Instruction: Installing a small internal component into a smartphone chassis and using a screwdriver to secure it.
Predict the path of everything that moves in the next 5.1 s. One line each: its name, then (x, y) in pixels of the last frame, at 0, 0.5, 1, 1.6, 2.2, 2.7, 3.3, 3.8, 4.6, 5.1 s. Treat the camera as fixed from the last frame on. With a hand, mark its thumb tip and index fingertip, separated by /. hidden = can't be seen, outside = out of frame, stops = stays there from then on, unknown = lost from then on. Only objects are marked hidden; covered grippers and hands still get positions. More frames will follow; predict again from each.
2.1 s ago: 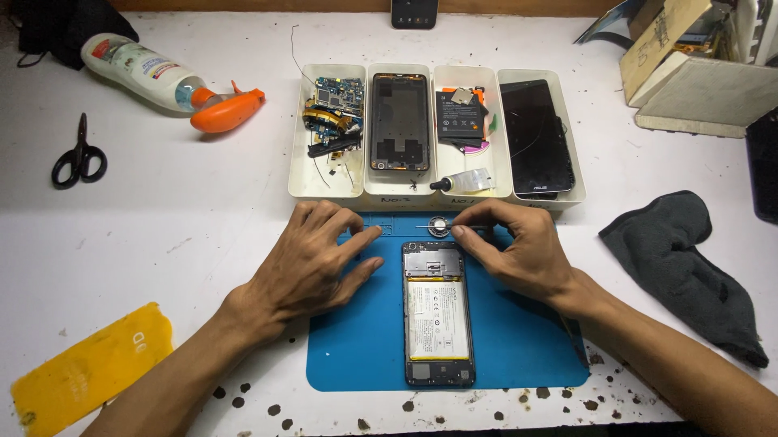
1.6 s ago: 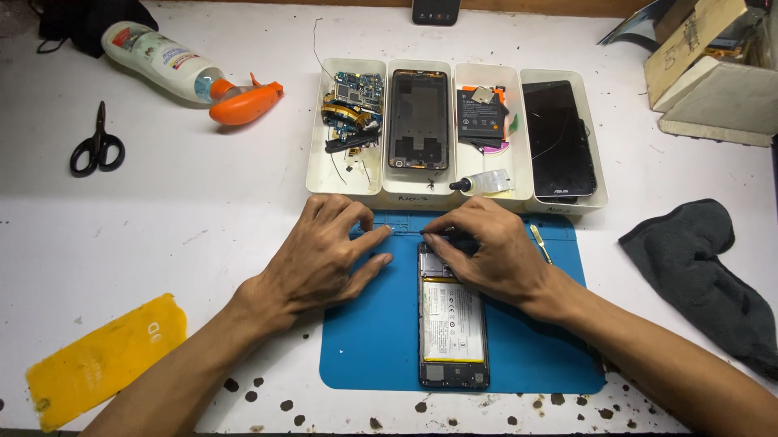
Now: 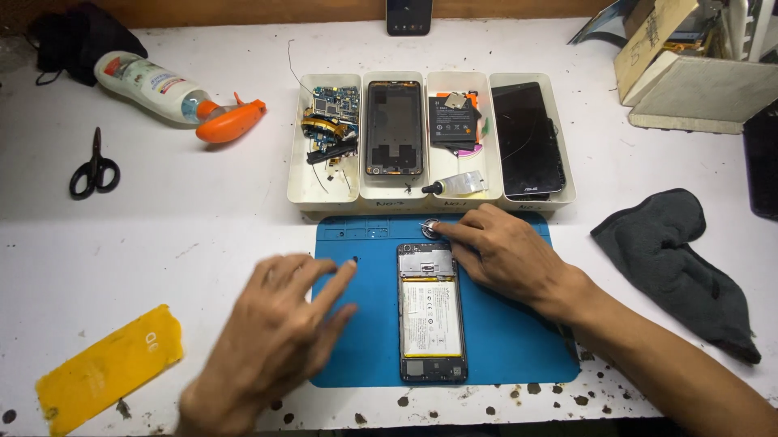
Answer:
left hand: (354, 313)/(355, 264) (433, 383)/(419, 326) (433, 382)/(419, 330) (435, 385)/(419, 332) stops
right hand: (452, 245)/(432, 223) (467, 252)/(433, 217) (471, 252)/(436, 220) (469, 249)/(433, 220) (460, 244)/(426, 221) (457, 238)/(428, 223) (462, 246)/(433, 219) stops

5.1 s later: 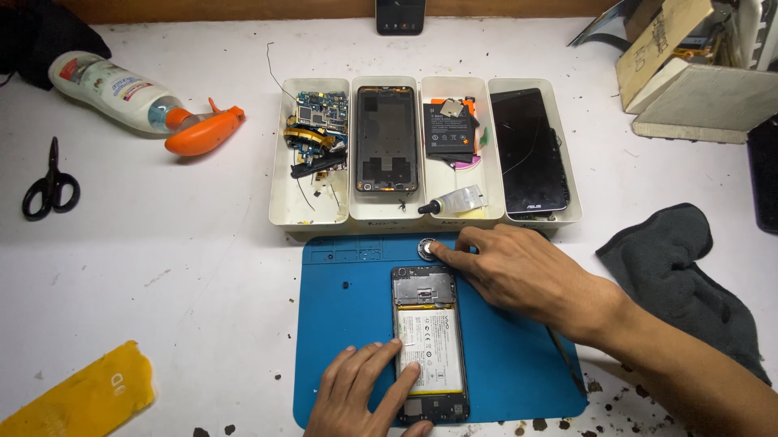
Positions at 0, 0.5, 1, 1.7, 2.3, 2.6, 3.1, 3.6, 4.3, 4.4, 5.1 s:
small black precision screwdriver: hidden hidden hidden hidden (466, 265) (472, 276) (482, 252) (437, 226) (436, 238) (434, 241) (438, 251)
left hand: (431, 427)/(414, 366) (431, 423)/(413, 363) (431, 422)/(413, 359) (430, 423)/(415, 363) (430, 422)/(415, 362) outside/(417, 366) (439, 409)/(446, 340) (433, 402)/(449, 339) (427, 397)/(445, 338) (429, 397)/(446, 339) (438, 394)/(446, 339)
right hand: (457, 269)/(426, 243) (455, 268)/(424, 241) (453, 267)/(422, 242) (457, 269)/(422, 240) (464, 280)/(455, 257) (499, 314)/(458, 284) (456, 266)/(459, 268) (433, 244)/(413, 245) (432, 246)/(430, 237) (429, 249)/(427, 242) (416, 262)/(420, 249)

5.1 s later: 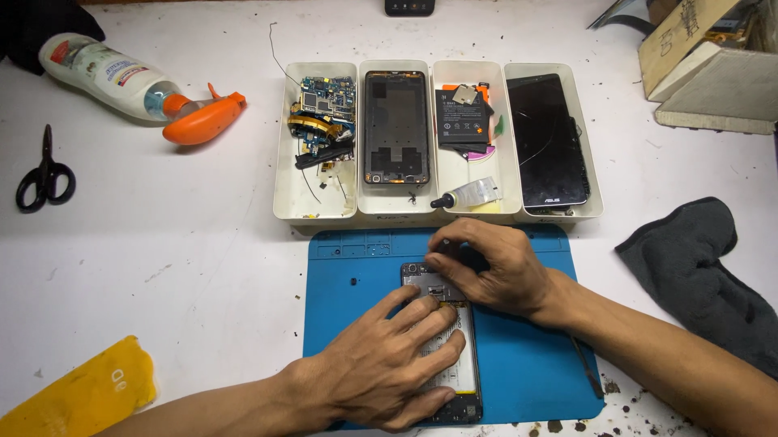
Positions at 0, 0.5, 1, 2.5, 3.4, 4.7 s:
small black precision screwdriver: (452, 248) (437, 254) (434, 253) (446, 250) (447, 259) (447, 258)
left hand: (453, 398)/(460, 340) (451, 396)/(461, 338) (452, 394)/(460, 337) (452, 430)/(490, 394) stops

